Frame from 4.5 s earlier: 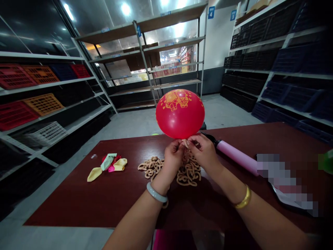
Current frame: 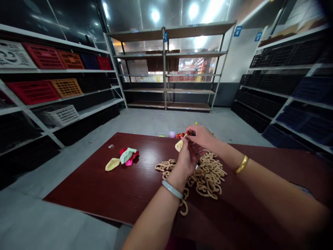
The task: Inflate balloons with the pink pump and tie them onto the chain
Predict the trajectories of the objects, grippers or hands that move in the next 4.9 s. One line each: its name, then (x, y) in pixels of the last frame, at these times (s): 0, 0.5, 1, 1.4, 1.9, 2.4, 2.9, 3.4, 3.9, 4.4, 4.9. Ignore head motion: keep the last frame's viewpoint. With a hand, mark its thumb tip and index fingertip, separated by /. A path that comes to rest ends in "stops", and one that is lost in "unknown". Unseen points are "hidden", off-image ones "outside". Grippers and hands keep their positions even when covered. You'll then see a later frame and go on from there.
pale yellow balloon: (180, 145) (198, 149) (182, 143) (168, 143) (178, 144) (184, 143) (188, 144) (182, 146) (176, 148) (150, 132) (169, 140)
pink hand pump: (251, 167) (251, 167) (255, 168) (221, 161) (222, 163) (222, 163) (225, 163) (221, 165) (215, 169) (224, 170) (217, 168)
left hand: (183, 136)/(197, 138) (195, 143)/(200, 142) (180, 139)/(184, 136) (173, 137)/(177, 138) (183, 138)/(187, 141) (189, 139)/(191, 142) (198, 144)/(199, 146) (190, 140)/(194, 142) (187, 138)/(185, 149) (168, 131)/(168, 142) (190, 139)/(191, 153)
right hand: (186, 137)/(185, 135) (197, 151)/(196, 149) (240, 168)/(247, 164) (209, 162)/(210, 150) (211, 166)/(210, 151) (211, 166)/(210, 151) (212, 165)/(211, 150) (209, 167)/(208, 153) (202, 171)/(203, 156) (210, 172)/(209, 159) (203, 170)/(205, 160)

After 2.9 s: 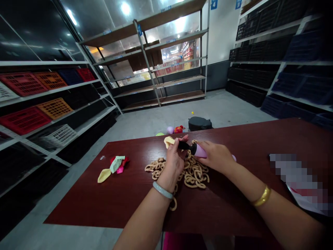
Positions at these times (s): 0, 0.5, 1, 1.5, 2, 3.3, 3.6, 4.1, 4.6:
pale yellow balloon: (169, 142) (163, 145) (157, 148) (127, 139) (146, 142) (128, 141) (128, 143) (150, 145) (124, 144)
pink hand pump: (207, 152) (203, 155) (197, 160) (207, 159) (198, 159) (206, 158) (209, 157) (204, 159) (213, 153)
left hand: (178, 139)/(181, 140) (170, 137)/(174, 138) (166, 135)/(167, 147) (146, 133)/(148, 144) (167, 137)/(171, 150) (152, 133)/(153, 144) (151, 135)/(153, 145) (174, 137)/(176, 150) (146, 133)/(150, 145)
right hand: (198, 156)/(195, 141) (195, 159)/(193, 145) (189, 164)/(188, 149) (197, 163)/(196, 150) (189, 163)/(190, 153) (195, 162)/(195, 151) (198, 160)/(196, 146) (194, 162)/(193, 147) (201, 157)/(201, 144)

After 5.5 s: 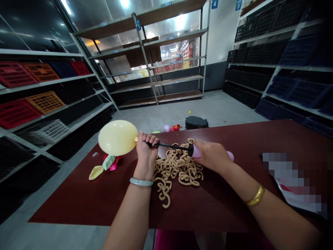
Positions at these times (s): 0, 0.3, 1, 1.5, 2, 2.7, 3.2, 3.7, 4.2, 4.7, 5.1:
pale yellow balloon: (118, 138) (126, 140) (127, 134) (129, 139) (137, 141) (141, 139) (128, 135) (124, 139) (137, 137) (109, 141) (146, 137)
left hand: (145, 130)/(145, 140) (153, 132)/(155, 143) (155, 130)/(158, 143) (160, 133)/(163, 144) (165, 132)/(169, 144) (165, 132)/(170, 144) (155, 129)/(161, 141) (153, 129)/(159, 142) (171, 133)/(177, 144) (140, 127)/(147, 138) (172, 133)/(178, 145)
right hand: (194, 155)/(192, 141) (196, 155)/(195, 142) (191, 158)/(191, 147) (193, 157)/(193, 143) (191, 157)/(193, 147) (193, 156)/(196, 143) (191, 156)/(195, 145) (194, 155)/(199, 143) (189, 158)/(194, 145) (195, 154)/(199, 142) (192, 157)/(195, 143)

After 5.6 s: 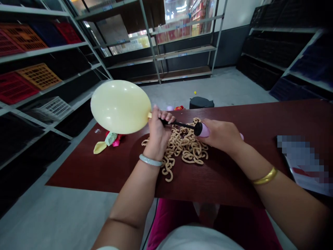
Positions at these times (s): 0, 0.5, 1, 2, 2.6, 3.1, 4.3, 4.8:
pale yellow balloon: (121, 106) (124, 116) (133, 115) (134, 116) (113, 111) (140, 114) (137, 115) (119, 113)
pink hand pump: (213, 132) (215, 133) (209, 135) (212, 133) (220, 128) (212, 133) (211, 133) (213, 132)
left hand: (155, 103)/(160, 117) (162, 106)/(167, 120) (174, 108)/(179, 124) (174, 108)/(180, 125) (146, 104)/(147, 116) (175, 109)/(180, 124) (175, 109)/(180, 124) (160, 105)/(164, 119)
right hand: (197, 135)/(200, 122) (199, 136)/(202, 122) (193, 138)/(198, 126) (195, 135)/(199, 121) (203, 131)/(209, 120) (197, 136)/(201, 120) stops

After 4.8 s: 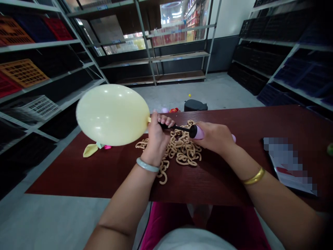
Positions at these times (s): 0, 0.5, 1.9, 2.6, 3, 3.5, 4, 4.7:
pale yellow balloon: (113, 115) (108, 122) (121, 118) (96, 112) (111, 118) (125, 110) (102, 106) (146, 90)
pink hand pump: (207, 134) (212, 133) (211, 134) (208, 132) (211, 133) (202, 136) (218, 127) (237, 135)
left hand: (155, 108)/(160, 121) (148, 107)/(153, 120) (159, 109)/(163, 123) (141, 104)/(145, 118) (151, 108)/(156, 120) (167, 112)/(173, 125) (152, 111)/(157, 117) (176, 115)/(176, 126)
right hand: (191, 137)/(195, 124) (195, 136)/(199, 123) (193, 136)/(197, 123) (192, 135)/(195, 123) (195, 135)/(199, 123) (185, 140)/(191, 126) (200, 129)/(210, 122) (185, 125)/(185, 119)

